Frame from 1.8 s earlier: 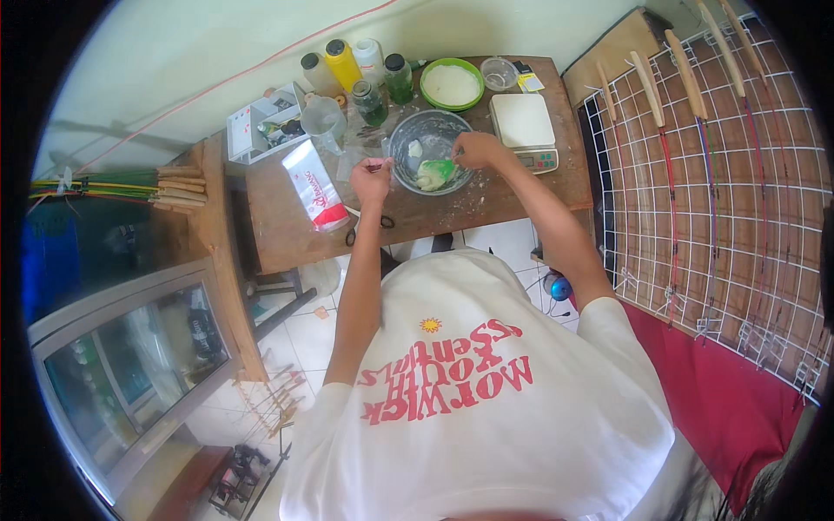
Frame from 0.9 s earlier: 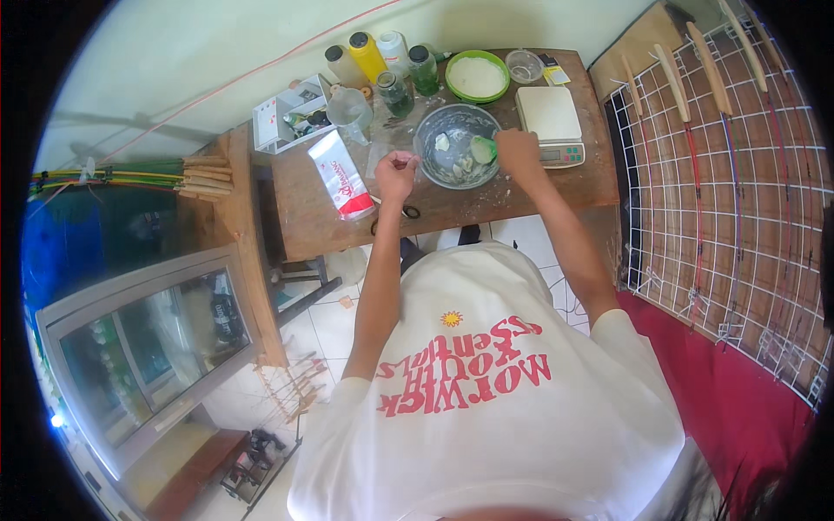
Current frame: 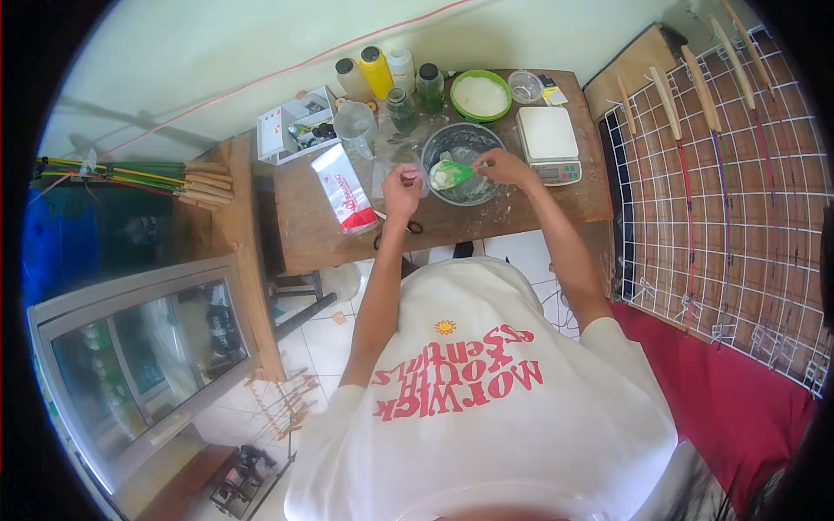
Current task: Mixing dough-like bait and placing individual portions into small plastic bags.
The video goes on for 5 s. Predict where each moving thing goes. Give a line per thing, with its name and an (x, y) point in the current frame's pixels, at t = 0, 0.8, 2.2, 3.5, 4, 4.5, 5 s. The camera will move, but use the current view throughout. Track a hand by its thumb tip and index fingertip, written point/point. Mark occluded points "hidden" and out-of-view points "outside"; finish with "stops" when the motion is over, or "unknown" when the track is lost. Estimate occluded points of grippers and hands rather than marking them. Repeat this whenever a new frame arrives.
green plastic scoop: (456, 173) (464, 159) (448, 139) (461, 171) (449, 178) stops
small clear plastic bag: (391, 167) (402, 158) (413, 163) (422, 160) (434, 150) (438, 155) (437, 134)
portion of pale bait dough: (444, 176) (458, 158) (454, 134) (441, 151) (447, 137) (440, 150) (447, 147)
left hand: (421, 178)/(417, 171) (448, 174)/(444, 160) (434, 158)/(424, 141) (424, 150)/(432, 140) (430, 143)/(437, 135) (431, 143)/(433, 136) (429, 131)/(424, 106)
right hand: (476, 174)/(476, 171) (491, 173)/(495, 168) (478, 171)/(481, 161) (474, 180)/(485, 172) (451, 145)/(444, 141) (449, 151)/(448, 148) (464, 112)/(458, 113)

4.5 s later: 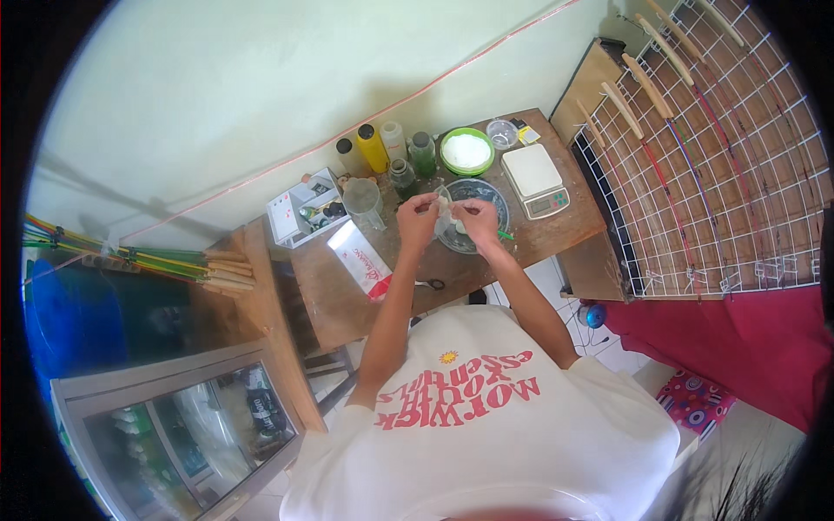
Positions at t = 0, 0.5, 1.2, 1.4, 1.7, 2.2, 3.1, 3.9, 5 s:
small clear plastic bag: (444, 214) (441, 195) (456, 170) (442, 171) (449, 173) (445, 170) (437, 150) (439, 170) (427, 185)
portion of pale bait dough: (444, 208) (451, 204) (460, 198) (454, 197) (445, 194) (442, 196) (444, 188) (438, 197) (429, 195)
left hand: (436, 204)/(436, 197) (434, 193)/(423, 171) (459, 207)/(461, 196) (447, 203)/(455, 194) (430, 196)/(435, 187) (428, 196)/(427, 187) (459, 197)/(451, 180) (423, 173)/(436, 173) (440, 203)/(434, 185)
right hand: (453, 208)/(451, 205) (461, 170)/(456, 172) (483, 177)/(470, 177) (466, 197)/(461, 190) (464, 195)/(459, 186) (456, 191)/(446, 190) (454, 169)/(457, 174) (462, 188)/(458, 182) (441, 191)/(436, 182)

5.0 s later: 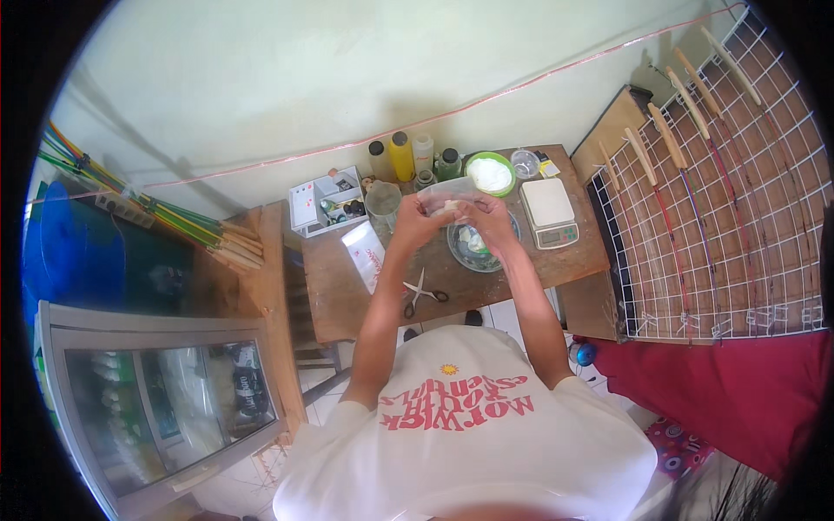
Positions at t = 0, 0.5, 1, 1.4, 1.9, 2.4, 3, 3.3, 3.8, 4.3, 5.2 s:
small clear plastic bag: (450, 199) (449, 203) (447, 194) (443, 195) (444, 185) (459, 182) (471, 186) (468, 186) (458, 186) (447, 191) (438, 183)
portion of pale bait dough: (450, 208) (453, 211) (456, 201) (456, 207) (457, 200) (462, 197) (468, 201) (463, 203) (456, 201) (450, 204) (440, 198)
left hand: (459, 217)/(457, 200) (456, 216)/(452, 208) (453, 204)/(456, 202) (454, 199)/(455, 202) (454, 190)/(454, 192) (464, 200)/(460, 189) (454, 200)/(455, 196) (457, 205)/(455, 197) (451, 203)/(446, 189) (449, 202)/(447, 197) (428, 194)/(428, 188)
right hand: (462, 207)/(458, 198) (466, 214)/(468, 197) (461, 207)/(458, 207) (454, 209)/(455, 209) (467, 202)/(466, 206) (474, 191)/(475, 197) (472, 198)/(469, 192) (470, 196)/(466, 193) (462, 200)/(459, 194) (451, 213)/(447, 202) (445, 191)/(442, 189)

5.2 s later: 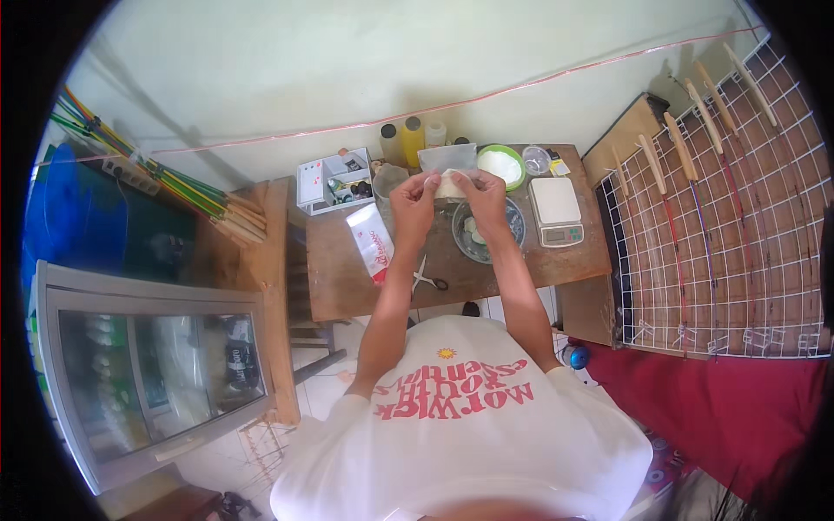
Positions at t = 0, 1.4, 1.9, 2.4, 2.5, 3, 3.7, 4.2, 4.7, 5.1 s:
small clear plastic bag: (448, 169) (457, 176) (465, 172) (442, 172) (438, 173) (432, 169) (425, 180) (419, 195) (411, 201) (392, 214)
portion of pale bait dough: (450, 185) (456, 189) (464, 184) (449, 184) (445, 184) (438, 183) (428, 191) (418, 202) (411, 208) (396, 224)
left hand: (438, 180)/(438, 174) (442, 188)/(439, 181) (440, 187)/(441, 180) (440, 192)/(438, 184) (437, 190)/(434, 183) (429, 187)/(426, 180) (419, 192)/(416, 186) (406, 195)/(410, 195) (392, 201)/(396, 201) (377, 211)/(388, 213)
right hand: (455, 178)/(452, 176) (468, 188)/(476, 171) (479, 183)/(486, 168) (452, 188)/(452, 180) (453, 186)/(452, 180) (458, 181)/(449, 179) (445, 180)/(442, 179) (417, 193)/(415, 191) (419, 196)/(409, 199) (408, 207)/(397, 214)

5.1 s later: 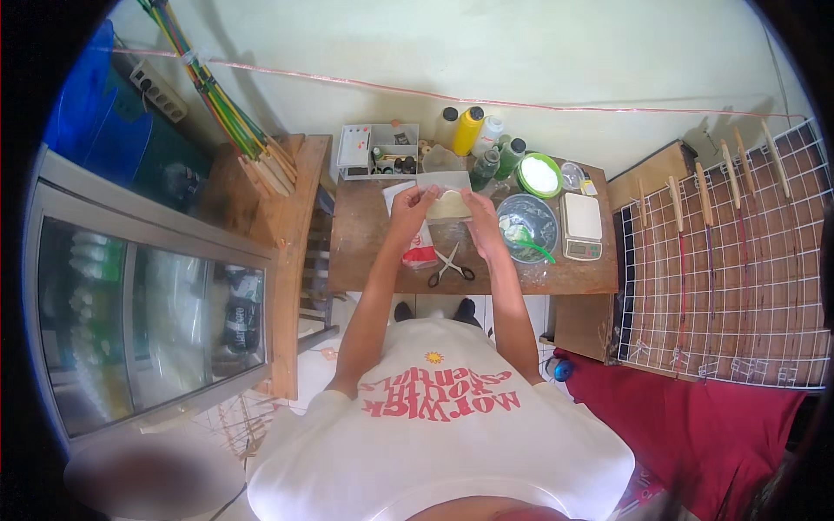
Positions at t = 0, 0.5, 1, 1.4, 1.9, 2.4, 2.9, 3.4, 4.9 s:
small clear plastic bag: (446, 195) (424, 200) (434, 194) (443, 206) (401, 246) (304, 311) (272, 348) (284, 346) (293, 391)
portion of pale bait dough: (448, 206) (428, 208) (441, 206) (451, 213) (407, 249) (315, 314) (289, 351) (294, 347) (298, 390)
left hand: (434, 188)/(441, 193) (420, 199)/(421, 199) (433, 204)/(434, 197) (439, 208)/(438, 200) (391, 247)/(389, 242) (304, 323)/(303, 317) (275, 360)/(269, 358) (282, 350)/(284, 342) (290, 404)/(287, 401)
right hand: (465, 192)/(450, 196) (441, 207)/(440, 210) (454, 208)/(457, 208) (466, 204)/(467, 194) (414, 235)/(400, 223) (325, 302)/(314, 295) (285, 332)/(281, 323) (288, 328)/(281, 323) (282, 381)/(281, 381)

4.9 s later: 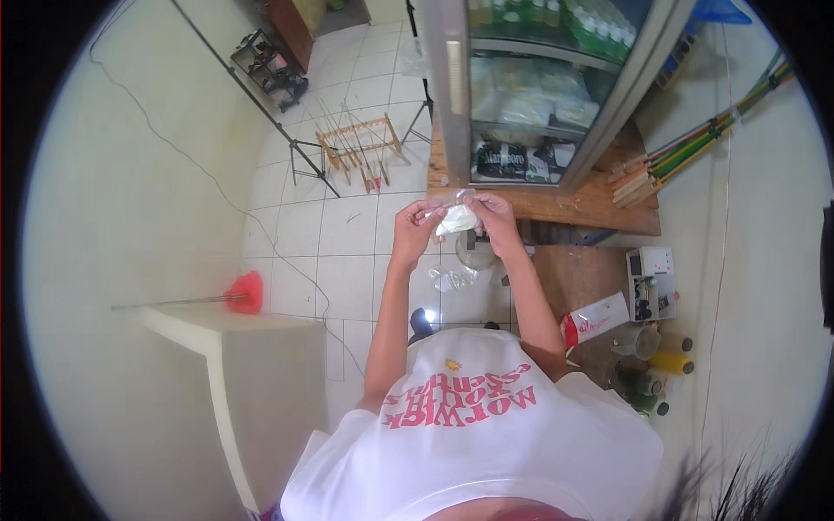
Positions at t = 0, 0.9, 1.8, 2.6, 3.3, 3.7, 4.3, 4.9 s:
small clear plastic bag: (455, 215) (389, 187) (398, 149) (490, 196) (544, 97) (542, 93) (523, 106) (523, 106)
portion of pale bait dough: (456, 220) (389, 188) (398, 149) (490, 196) (544, 97) (542, 93) (523, 106) (523, 106)
metal-framed glass cabinet door: (541, 85) (541, 85) (556, 76) (689, 193) (698, 178) (698, 178) (698, 178) (683, 169)
left hand: (442, 211)/(443, 208) (396, 180)/(398, 178) (396, 138)/(395, 133) (482, 182)/(478, 178) (534, 93)/(534, 88) (528, 87)/(523, 81) (504, 149)/(512, 153) (557, 253)/(564, 250)
right hand: (466, 204)/(463, 203) (408, 185)/(412, 184) (474, 122)/(486, 128) (533, 240)/(545, 235) (556, 99)/(555, 102) (563, 84)/(567, 83) (524, 154)/(532, 150) (621, 284)/(622, 278)

